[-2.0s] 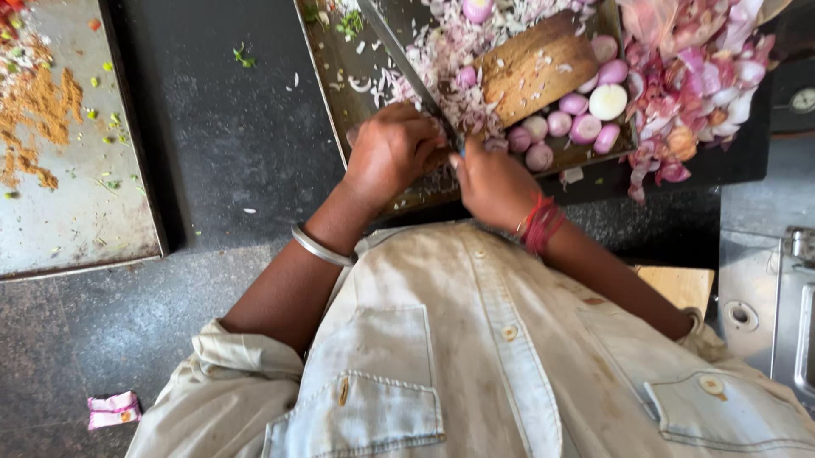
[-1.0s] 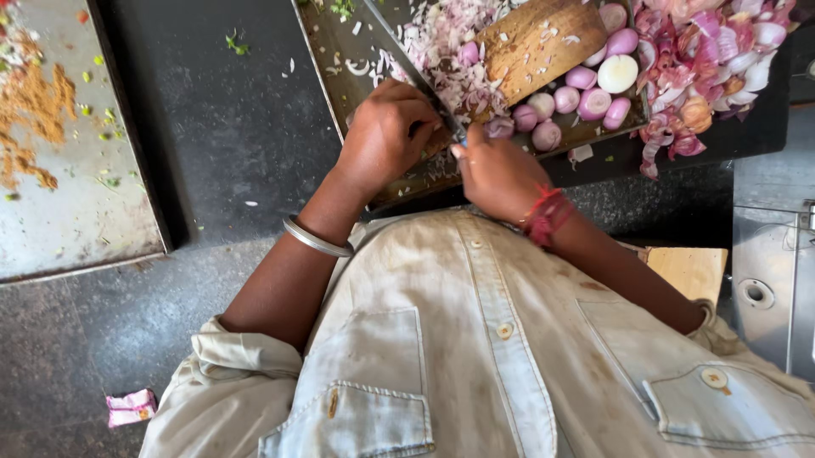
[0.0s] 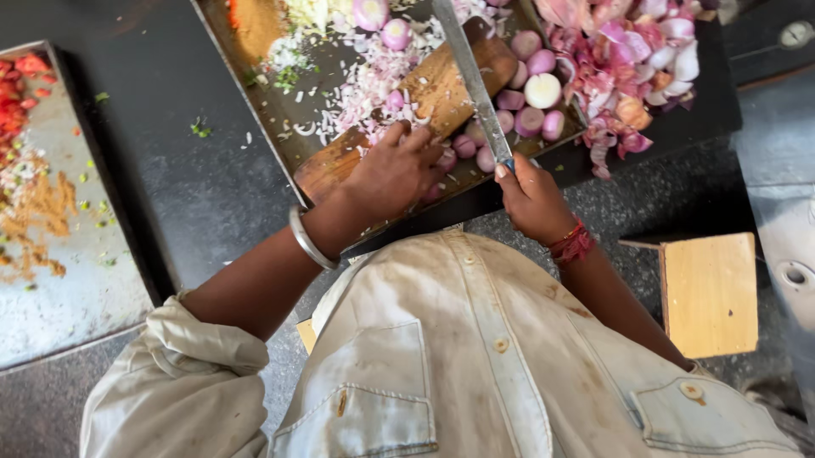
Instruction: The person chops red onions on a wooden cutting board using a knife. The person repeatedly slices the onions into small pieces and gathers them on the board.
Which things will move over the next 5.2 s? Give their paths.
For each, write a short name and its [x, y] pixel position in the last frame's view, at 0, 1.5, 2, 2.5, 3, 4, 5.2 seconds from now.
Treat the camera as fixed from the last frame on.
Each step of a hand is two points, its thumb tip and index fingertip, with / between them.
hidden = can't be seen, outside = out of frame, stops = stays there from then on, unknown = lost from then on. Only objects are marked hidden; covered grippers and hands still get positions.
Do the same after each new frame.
long knife with blue handle: [472, 79] [378, 82] [404, 45] [444, 62] [375, 110] [385, 117] [370, 118]
partly chopped red onion: [385, 125] [368, 110] hidden hidden hidden hidden hidden
peeled red onion: [395, 100] [329, 194] [382, 163] [384, 164] [394, 165] [398, 159] [397, 152]
left hand: [427, 180]/[429, 170] [336, 213]/[317, 177] [385, 184]/[378, 138] [396, 179]/[368, 152] [394, 180]/[376, 158] [401, 170]/[380, 156] [400, 170]/[385, 155]
right hand: [497, 170]/[499, 177] [438, 153]/[446, 146] [476, 108]/[485, 101] [518, 107]/[523, 92] [446, 177]/[461, 173] [427, 154]/[426, 132] [428, 165]/[437, 156]

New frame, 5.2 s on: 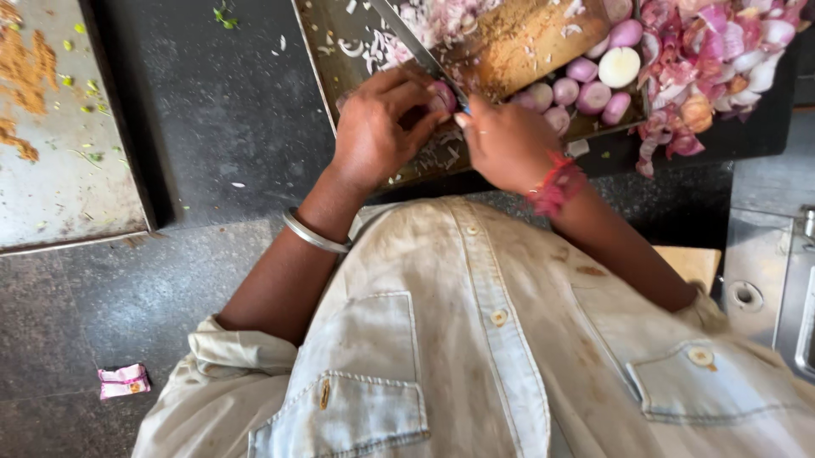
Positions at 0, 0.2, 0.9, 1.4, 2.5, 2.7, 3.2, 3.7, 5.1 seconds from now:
long knife with blue handle: [418, 51] [432, 48] [408, 54] [410, 51] [420, 55] [406, 58] [435, 51] [410, 52] outside
left hand: [443, 117]/[431, 96] [442, 120]/[429, 107] [435, 119]/[430, 108] [432, 119]/[432, 110] [433, 116]/[432, 107] [433, 117]/[433, 109] [430, 115]/[430, 106] [431, 115]/[432, 105] [427, 120]/[476, 52]
right hand: [471, 117]/[483, 110] [467, 122]/[482, 113] [464, 131]/[475, 117] [459, 123]/[475, 114] [459, 126]/[474, 121] [456, 130]/[474, 127] [460, 122]/[476, 121] [458, 125]/[476, 120] [519, 99]/[524, 117]

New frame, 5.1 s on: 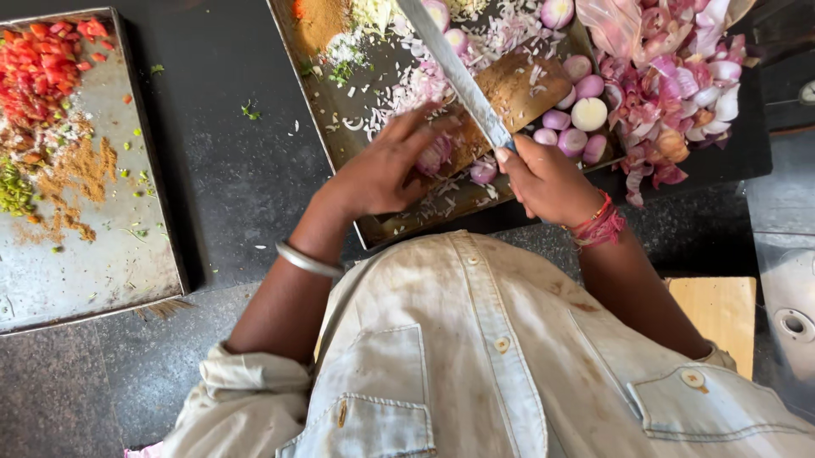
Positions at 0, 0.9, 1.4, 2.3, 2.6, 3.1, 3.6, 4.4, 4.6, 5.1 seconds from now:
long knife with blue handle: [458, 76] [413, 90] [411, 112] [411, 100] [413, 108] [399, 117] [397, 115] [393, 117] [420, 87] [467, 81]
left hand: [420, 182]/[454, 125] [439, 176]/[426, 156] [440, 175]/[430, 165] [436, 172]/[431, 163] [432, 170]/[430, 164] [432, 172]/[432, 166] [433, 174]/[432, 170] [432, 169]/[430, 165] [430, 171]/[425, 163] [438, 176]/[429, 109]
right hand: [499, 158]/[507, 172] [467, 170]/[481, 163] [461, 176]/[474, 168] [456, 181]/[470, 173] [454, 183]/[470, 180] [451, 184]/[465, 177] [448, 189]/[464, 186] [444, 185]/[459, 177] [465, 172]/[470, 167] [507, 168]/[508, 161]

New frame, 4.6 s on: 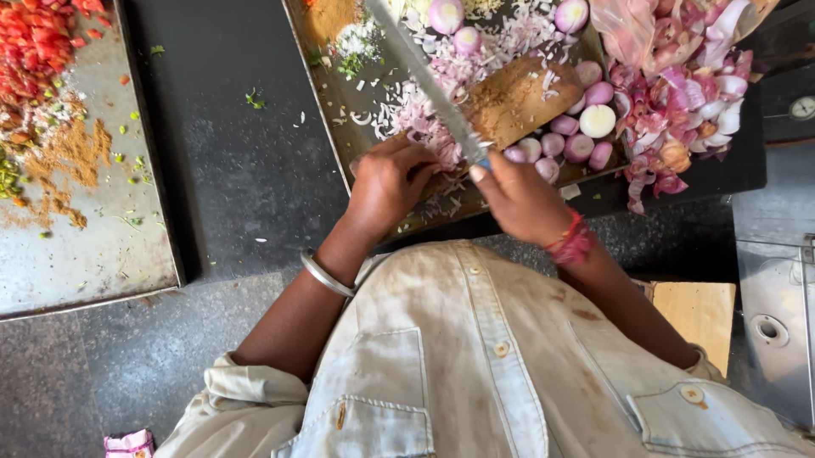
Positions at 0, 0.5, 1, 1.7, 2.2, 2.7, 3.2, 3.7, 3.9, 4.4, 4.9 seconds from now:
long knife with blue handle: [430, 87] [478, 83] [442, 75] [456, 69] [450, 85] [451, 88] [439, 92] [439, 91] [436, 88] [432, 91] [456, 70]
peeled red onion: [441, 150] [446, 145] [451, 148] [463, 136] [469, 145] [464, 148] [469, 144] [474, 144] [467, 145] [462, 143] [469, 138]
left hand: [437, 173]/[431, 164] [444, 178]/[438, 109] [435, 179]/[436, 116] [447, 147]/[447, 136] [469, 185]/[454, 137] [458, 168]/[465, 136] [459, 149]/[457, 140] [456, 147]/[460, 136] [456, 147]/[459, 138] [450, 148]/[454, 141] [453, 147]/[453, 135]
right hand: [472, 176]/[477, 170] [514, 174]/[515, 167] [495, 163]/[508, 159] [496, 162]/[508, 157] [505, 163]/[520, 155] [500, 172]/[515, 166] [497, 174]/[508, 157] [486, 159]/[502, 160] [483, 175]/[499, 167] [481, 163]/[494, 163] [495, 156]/[502, 160]

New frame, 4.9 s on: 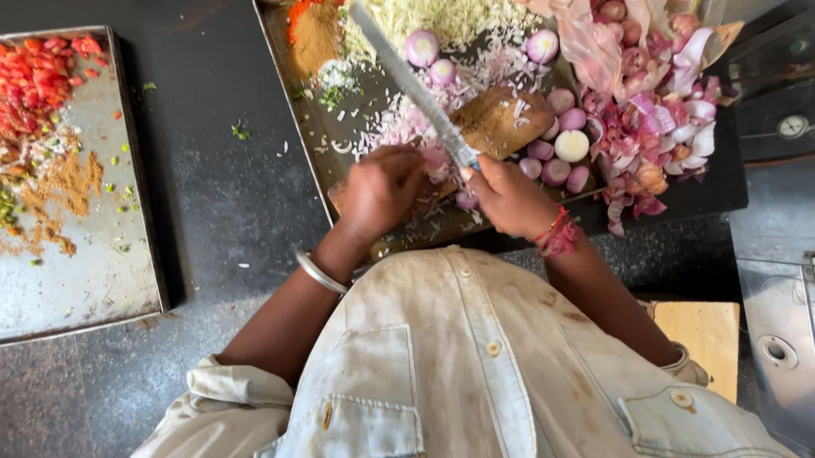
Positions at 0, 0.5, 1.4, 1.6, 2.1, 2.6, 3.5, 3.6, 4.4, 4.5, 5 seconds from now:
long knife with blue handle: [423, 99] [400, 123] [399, 123] [399, 122] [419, 92] [394, 131] [436, 119] [416, 94] [441, 133] [441, 135] [447, 82]
peeled red onion: [434, 162] [431, 152] [430, 157] [430, 155] [434, 158] [428, 168] [411, 120] [413, 115] hidden hidden hidden
peeled red onion: [467, 198] [467, 198] [467, 198] [467, 198] [467, 198] [467, 198] [467, 198] [467, 198] [441, 194] [440, 190] [420, 193]
left hand: [422, 171]/[423, 159] [424, 172]/[423, 164] [419, 171]/[417, 162] [416, 170]/[415, 163] [415, 169]/[413, 162] [414, 172]/[415, 165] [384, 165]/[366, 137] [382, 167]/[369, 141] [432, 209]/[434, 201] [430, 207]/[435, 202] [427, 211]/[427, 201]
right hand: [465, 177]/[473, 181] [446, 194]/[461, 189] [451, 189]/[465, 176] [454, 188]/[467, 173] [463, 165]/[479, 159] [449, 202]/[465, 193] [475, 172]/[484, 163] [479, 179]/[485, 168] [498, 188]/[504, 167] [499, 187]/[507, 168] [513, 148]/[524, 136]

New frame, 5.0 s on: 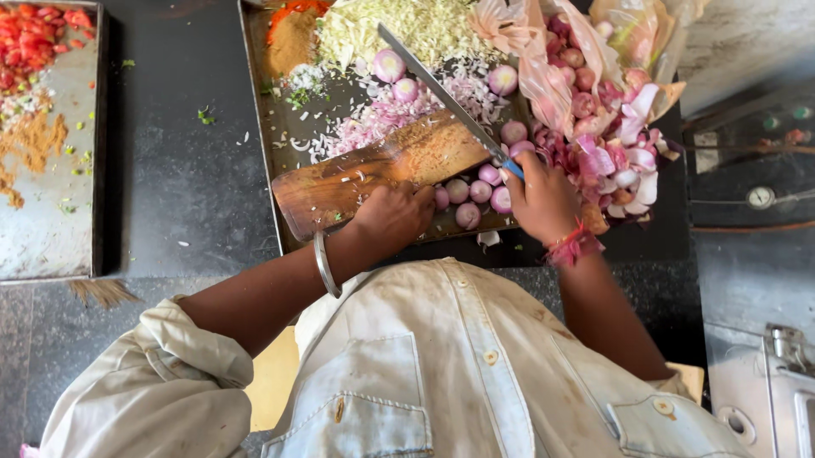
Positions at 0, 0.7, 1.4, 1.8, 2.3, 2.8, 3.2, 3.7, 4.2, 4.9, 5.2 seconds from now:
long knife with blue handle: [452, 104] [408, 151] [395, 142] [381, 145] [379, 145] [379, 154] [371, 156] [379, 149] [377, 160] [416, 127] [442, 130]
peeled red onion: [415, 200] [386, 198] [416, 202] [417, 198] [419, 198] [419, 200] [420, 194] [414, 194] [418, 196] [416, 188] [406, 194]
left hand: [418, 220]/[418, 211] [385, 215]/[396, 182] [412, 203]/[399, 203] [417, 202]/[404, 195] [415, 202]/[405, 198] [412, 204]/[400, 201] [411, 201]/[403, 197] [410, 208]/[402, 204] [404, 210]/[405, 206] [408, 202]/[405, 184] [409, 202]/[430, 164]
right hand: [504, 170]/[514, 161] [451, 218]/[454, 205] [433, 214]/[444, 209] [433, 213]/[437, 192] [433, 213]/[440, 195] [429, 217]/[438, 196] [426, 220]/[434, 198] [426, 213]/[436, 199] [420, 224]/[430, 202] [451, 202]/[461, 198] [467, 205]/[479, 204]

